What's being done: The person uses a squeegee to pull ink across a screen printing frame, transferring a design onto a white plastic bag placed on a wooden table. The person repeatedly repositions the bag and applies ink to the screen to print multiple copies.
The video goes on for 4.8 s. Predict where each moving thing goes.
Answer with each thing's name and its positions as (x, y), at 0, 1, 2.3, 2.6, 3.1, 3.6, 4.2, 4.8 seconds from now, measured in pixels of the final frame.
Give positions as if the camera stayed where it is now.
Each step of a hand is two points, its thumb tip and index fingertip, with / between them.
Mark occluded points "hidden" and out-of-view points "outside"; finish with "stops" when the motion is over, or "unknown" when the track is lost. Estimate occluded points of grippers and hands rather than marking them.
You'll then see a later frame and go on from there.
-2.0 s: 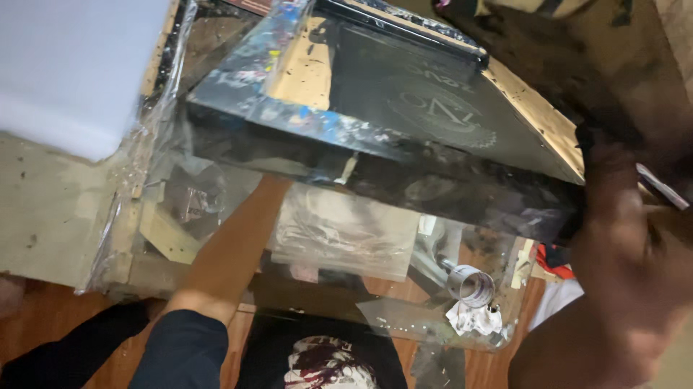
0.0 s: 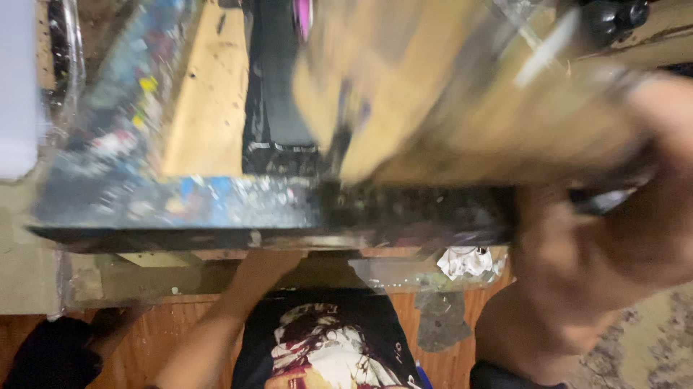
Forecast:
wooden squeegee: (466, 97) outside (352, 234) (354, 207) (342, 34) (347, 184) (350, 172) (335, 12)
paint-stained screen printing frame: (292, 130) (323, 116) (351, 115) (350, 116) (328, 134) (347, 110) (346, 112) (324, 124)
left hand: (305, 219)/(302, 203) (280, 270)/(280, 258) (289, 268)/(284, 247) (290, 271)/(284, 251) (282, 270)/(279, 264) (285, 253)/(284, 248) (287, 255)/(287, 251) (279, 259)/(275, 274)
right hand: (548, 136)/(626, 105) (356, 14)/outside (366, 242)/(349, 219) (372, 220)/(354, 193) (360, 58)/(343, 10) (366, 196)/(346, 163) (356, 190)/(343, 154) (346, 49)/outside

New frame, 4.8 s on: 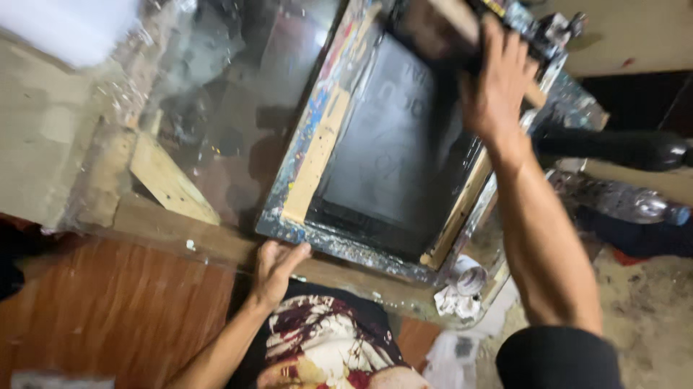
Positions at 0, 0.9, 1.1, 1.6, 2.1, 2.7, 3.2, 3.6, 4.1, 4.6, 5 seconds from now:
wooden squeegee: (471, 43) outside outside outside outside (469, 262) (457, 245) (409, 270) (420, 274) (566, 150) (531, 142)
paint-stained screen printing frame: (401, 135) (526, 151) (557, 153) (578, 165) (554, 191) (457, 166) (412, 128) (418, 131) (412, 134) (418, 129) (415, 127)
translucent plastic bag: hidden (386, 167) (393, 161) (395, 170) (205, 130) (168, 206) hidden hidden hidden hidden hidden
left hand: (309, 247)/(299, 260) (306, 221)/(274, 181) (314, 212)/(288, 179) (300, 202)/(295, 203) (37, 178)/(16, 168) (351, 320)/(339, 275) (315, 245)/(305, 231) (314, 248)/(323, 238) (309, 238)/(317, 235) (314, 242)/(285, 259) (314, 248)/(284, 255)
right hand: (460, 79)/(488, 20) outside outside outside outside (494, 289)/(515, 268) (465, 260)/(487, 247) (421, 279)/(420, 263) (437, 287)/(443, 270) (528, 181)/(591, 151) (504, 164)/(546, 125)

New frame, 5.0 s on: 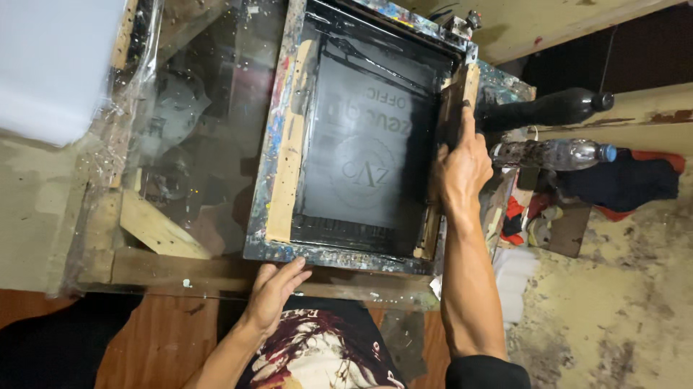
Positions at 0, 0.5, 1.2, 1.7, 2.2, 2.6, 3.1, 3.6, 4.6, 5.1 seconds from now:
wooden squeegee: (460, 124) (441, 141) (457, 123) (466, 153) (451, 176) (452, 147) (415, 57) (384, 59) (392, 221) (377, 179)
paint-stained screen printing frame: (363, 135) (362, 141) (358, 143) (362, 144) (359, 149) (355, 149) (350, 143) (350, 141) (368, 146) (366, 141)
left hand: (300, 261)/(274, 274) (304, 264)/(279, 283) (304, 266)/(300, 282) (306, 266)/(306, 270) (305, 270)/(300, 267) (305, 266)/(310, 280) (304, 262)/(295, 279) (303, 262)/(287, 286) (306, 265)/(301, 260) (311, 266)/(302, 257)
right hand: (445, 148)/(467, 107) (433, 157)/(450, 115) (445, 134)/(474, 97) (446, 179)/(475, 138) (435, 191)/(461, 154) (435, 170)/(472, 138) (427, 91)/(428, 55) (399, 87)/(391, 51) (401, 232)/(395, 210) (386, 194)/(381, 169)

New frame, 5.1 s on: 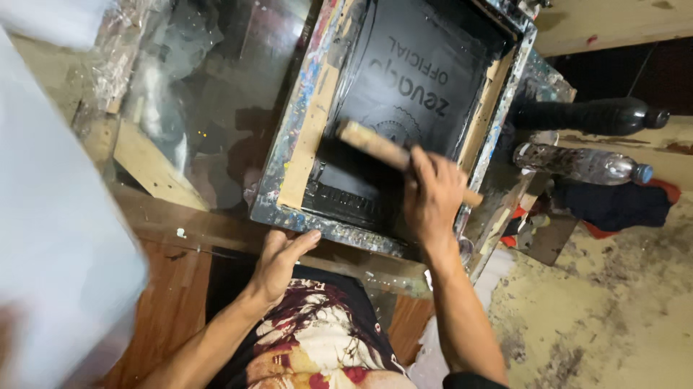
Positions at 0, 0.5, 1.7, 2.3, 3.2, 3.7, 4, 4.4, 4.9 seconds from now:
wooden squeegee: (403, 162) (455, 21) (516, 74) (469, 3) outside outside stops
paint-stained screen printing frame: (398, 119) (396, 123) (412, 133) (391, 118) (387, 114) (390, 115) (393, 117) stops
clear bottle with blue cap: (583, 164) (583, 164) (583, 164) (583, 164) (583, 164) (583, 164) (587, 165) (548, 129) (574, 109)
left hand: (318, 240)/(307, 228) (318, 237)/(289, 258) (319, 246)/(302, 266) (309, 237)/(299, 251) (305, 233)/(293, 242) (305, 228)/(299, 239) (306, 226)/(289, 243) (312, 227)/(297, 245) (316, 229)/(301, 245)
right hand: (412, 180)/(413, 153) (462, 60)/(469, 11) (512, 104)/(535, 68) (468, 31)/outside (472, 15)/outside (570, 181)/(614, 199) (562, 157)/(603, 178) (524, 153)/(566, 113) (550, 104)/(537, 81)

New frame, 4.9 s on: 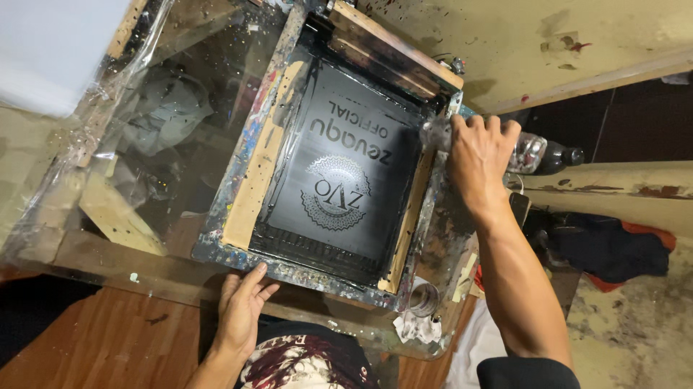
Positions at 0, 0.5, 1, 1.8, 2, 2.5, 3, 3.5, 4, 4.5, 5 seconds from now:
wooden squeegee: (392, 54) (392, 54) (392, 54) (392, 54) (392, 54) (392, 54) (392, 54) (385, 51) (395, 85) (347, 213) (346, 238)
clear bottle with blue cap: (487, 146) (439, 106) (455, 122) (492, 168) (528, 211) (517, 224) (533, 229) stops
left hand: (262, 268)/(246, 284) (264, 270)/(246, 286) (265, 269)/(239, 292) (258, 270)/(234, 293) (254, 269)/(233, 292) (252, 265)/(228, 286) (254, 266)/(229, 289) (258, 271)/(253, 268) stops
right hand: (471, 143)/(458, 125) (438, 105)/(421, 87) (421, 122)/(428, 106) (478, 191)/(514, 166) (507, 214)/(548, 211) (500, 222)/(546, 234) (514, 245)/(555, 258) (398, 81)/(420, 51) (406, 110)/(406, 85) (365, 222)/(361, 200) (364, 245)/(363, 220)

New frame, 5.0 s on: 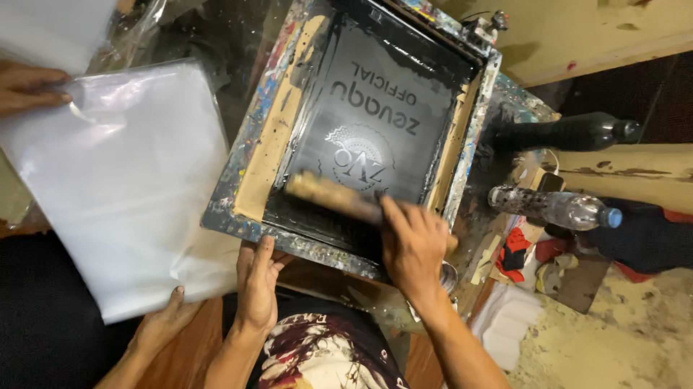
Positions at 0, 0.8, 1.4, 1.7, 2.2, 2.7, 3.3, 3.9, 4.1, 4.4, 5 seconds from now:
wooden squeegee: (366, 211) (394, 137) (387, 252) (449, 237) (537, 238) (622, 247) (636, 232) (642, 252) (646, 255) (639, 244) (624, 150)
paint-stained screen printing frame: (363, 138) (362, 139) (366, 143) (341, 157) (393, 182) (472, 193) (485, 176) (478, 187) (479, 188) (479, 182) (411, 126)
left hand: (267, 240)/(269, 234) (270, 239)/(271, 245) (274, 249)/(281, 217) (295, 329)/(309, 251) outside/(262, 369) (286, 369)/(281, 349) (292, 351)/(290, 336) (295, 332)/(293, 320) (298, 331)/(296, 315) (313, 322)/(273, 289) (269, 234)/(248, 180)
right hand: (384, 219)/(385, 193) (423, 180)/(429, 150) (416, 268)/(438, 245) (469, 267)/(518, 249) (528, 234)/(599, 232) (564, 203)/(655, 202) (567, 160)/(664, 153) (564, 172)/(620, 183) (560, 178)/(628, 185) (566, 173)/(635, 178) (595, 186)/(677, 163)

